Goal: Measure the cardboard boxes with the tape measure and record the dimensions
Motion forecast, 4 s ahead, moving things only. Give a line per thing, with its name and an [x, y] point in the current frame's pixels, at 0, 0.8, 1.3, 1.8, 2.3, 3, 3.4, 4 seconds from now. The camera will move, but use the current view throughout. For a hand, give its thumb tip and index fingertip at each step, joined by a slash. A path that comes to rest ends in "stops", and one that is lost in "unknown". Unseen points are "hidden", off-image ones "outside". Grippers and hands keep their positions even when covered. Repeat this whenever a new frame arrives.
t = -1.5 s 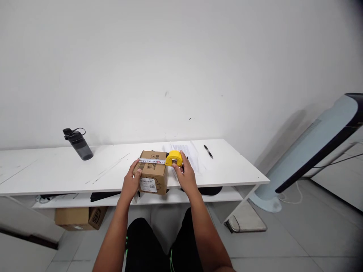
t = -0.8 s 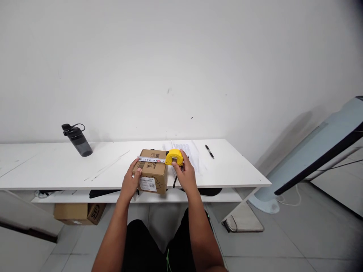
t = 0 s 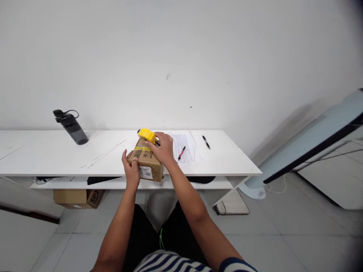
small cardboard box with yellow tape: [147, 161] [145, 152] stops
yellow tape measure: [147, 135] [164, 165] [181, 162] stops
red pen: [181, 153] [181, 153] [183, 151] [200, 142] [203, 155] stops
left hand: [134, 157]/[126, 150] [168, 166]/[166, 159] [186, 164]/[181, 162] stops
right hand: [147, 141]/[152, 136] [179, 166]/[168, 165] [184, 152]/[182, 152] [197, 143]/[195, 141] [194, 151]/[193, 158] [194, 153]/[194, 159] stops

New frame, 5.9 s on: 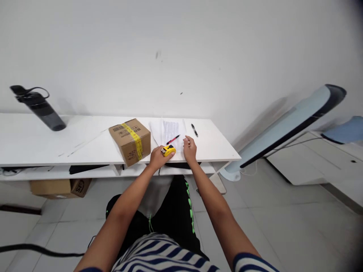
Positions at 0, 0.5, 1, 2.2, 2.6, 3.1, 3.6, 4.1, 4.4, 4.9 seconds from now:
small cardboard box with yellow tape: [130, 141] [133, 154] [133, 154] [134, 146] [129, 147] [131, 153] [134, 154] [133, 150] [134, 149] [131, 154]
yellow tape measure: [168, 151] [131, 130] [112, 135] [140, 127] [117, 122] [122, 126] [118, 128] [143, 138] [153, 141] [117, 130]
left hand: [172, 156]/[166, 155] [135, 151]/[116, 123] [122, 147]/[106, 140] [118, 148]/[114, 140] [132, 149]/[111, 144] [114, 141]/[108, 133] [116, 141]/[117, 135] [116, 141]/[118, 136] [115, 140]/[118, 135] [112, 141]/[115, 135]
right hand: [186, 142]/[184, 139] [132, 129]/[135, 122] [106, 131]/[113, 131] [134, 124]/[139, 125] [110, 118]/[119, 120] [116, 122]/[127, 124] [114, 132]/[120, 121] [137, 142]/[145, 135] [147, 145]/[155, 136] [116, 138]/[122, 126]

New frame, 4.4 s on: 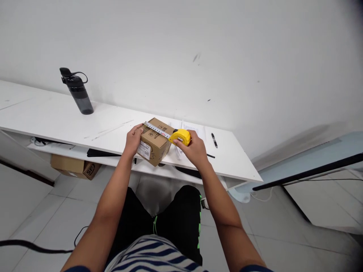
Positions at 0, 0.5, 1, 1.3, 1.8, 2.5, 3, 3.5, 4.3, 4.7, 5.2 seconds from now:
small cardboard box with yellow tape: [155, 141] [152, 146] [151, 141] [147, 132] [140, 140] [136, 144] [136, 140] [133, 140] [135, 134] stops
yellow tape measure: [180, 138] [147, 119] [160, 115] [175, 122] [148, 121] [122, 125] [159, 129] [133, 124] [183, 188] [187, 161] [184, 153]
red pen: [191, 145] [191, 145] [191, 145] [191, 145] [191, 145] [191, 145] [191, 145] [191, 145] [191, 145] [191, 145] [209, 151]
left hand: [142, 129]/[144, 124] [139, 129]/[141, 124] [137, 130]/[139, 123] [129, 126]/[133, 125] [124, 124]/[125, 120] [123, 133]/[118, 122] [120, 132]/[121, 124] [119, 130]/[117, 121] [166, 165]/[158, 152] [194, 162]/[189, 156] [189, 149]/[185, 143]
right hand: [175, 140]/[183, 133] [145, 127]/[151, 116] [157, 121]/[165, 112] [170, 124]/[178, 122] [145, 124]/[151, 117] [124, 130]/[118, 117] [160, 135]/[154, 122] [134, 130]/[131, 113] [185, 189]/[178, 181] [200, 150]/[198, 143] [207, 141]/[201, 146]

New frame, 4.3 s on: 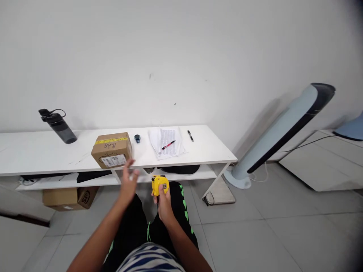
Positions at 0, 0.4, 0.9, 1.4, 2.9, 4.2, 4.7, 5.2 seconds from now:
small cardboard box with yellow tape: [112, 150] [112, 150] [112, 150] [112, 150] [112, 150] [112, 150] [112, 150] [117, 160]
yellow tape measure: [160, 184] [161, 160] [161, 155] [161, 154] [162, 155] [162, 155] [146, 159] [93, 145]
red pen: [168, 145] [168, 145] [182, 147] [183, 146] [185, 147] [182, 150] [173, 150] [163, 149]
left hand: [135, 166]/[130, 158] [166, 159]/[163, 156] [164, 150]/[162, 146] [164, 149]/[163, 148] [164, 150]/[164, 149] [164, 151]/[163, 150] [144, 154]/[144, 149] [97, 150]/[89, 148]
right hand: [160, 184]/[157, 180] [173, 148]/[171, 143] [177, 139]/[175, 144] [176, 143]/[178, 150] [178, 144]/[181, 150] [178, 145]/[179, 144] [167, 149]/[169, 144] [91, 147]/[93, 139]

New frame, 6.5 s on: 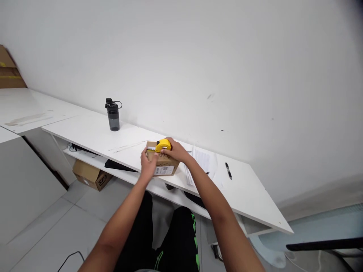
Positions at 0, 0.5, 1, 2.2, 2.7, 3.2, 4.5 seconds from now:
yellow tape measure: [163, 146] [163, 141] [161, 140] [171, 137] [175, 141] [155, 140] [159, 141]
left hand: [156, 153]/[147, 147] [156, 148]/[153, 141] [157, 149]/[156, 143] [152, 151]/[150, 149] [146, 153]/[139, 152] [154, 150]/[151, 145] [153, 149]/[150, 140]
right hand: [162, 151]/[162, 142] [161, 142]/[165, 135] [159, 143]/[162, 133] [167, 140]/[172, 133] [172, 142]/[176, 137] [154, 145]/[155, 134] [156, 147]/[155, 133]

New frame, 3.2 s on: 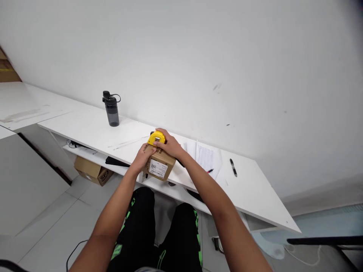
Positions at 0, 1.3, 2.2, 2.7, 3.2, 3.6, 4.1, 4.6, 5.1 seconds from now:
small cardboard box with yellow tape: [161, 162] [161, 162] [160, 147] [158, 142] stops
yellow tape measure: [157, 138] [161, 139] [186, 161] [181, 164] stops
red pen: [209, 172] [209, 172] [209, 172] [209, 172] [209, 189] [241, 180] [228, 169] [226, 166] [224, 165]
printed paper sheet: [206, 159] [206, 159] [206, 159] [208, 157] [201, 170] [201, 179] [198, 188] stops
left hand: [156, 149]/[153, 143] [155, 147]/[151, 137] [156, 141]/[152, 137] [197, 156]/[197, 151] [206, 176]/[202, 174] [217, 182]/[216, 172] [211, 187]/[212, 180] [208, 184]/[210, 176] unknown
right hand: [155, 143]/[156, 130] [158, 145]/[157, 130] [184, 159]/[188, 157] [209, 163]/[205, 158] [215, 188]/[209, 182] [225, 171]/[225, 170] [215, 161]/[213, 163] [215, 161]/[214, 168] [214, 161]/[212, 167]

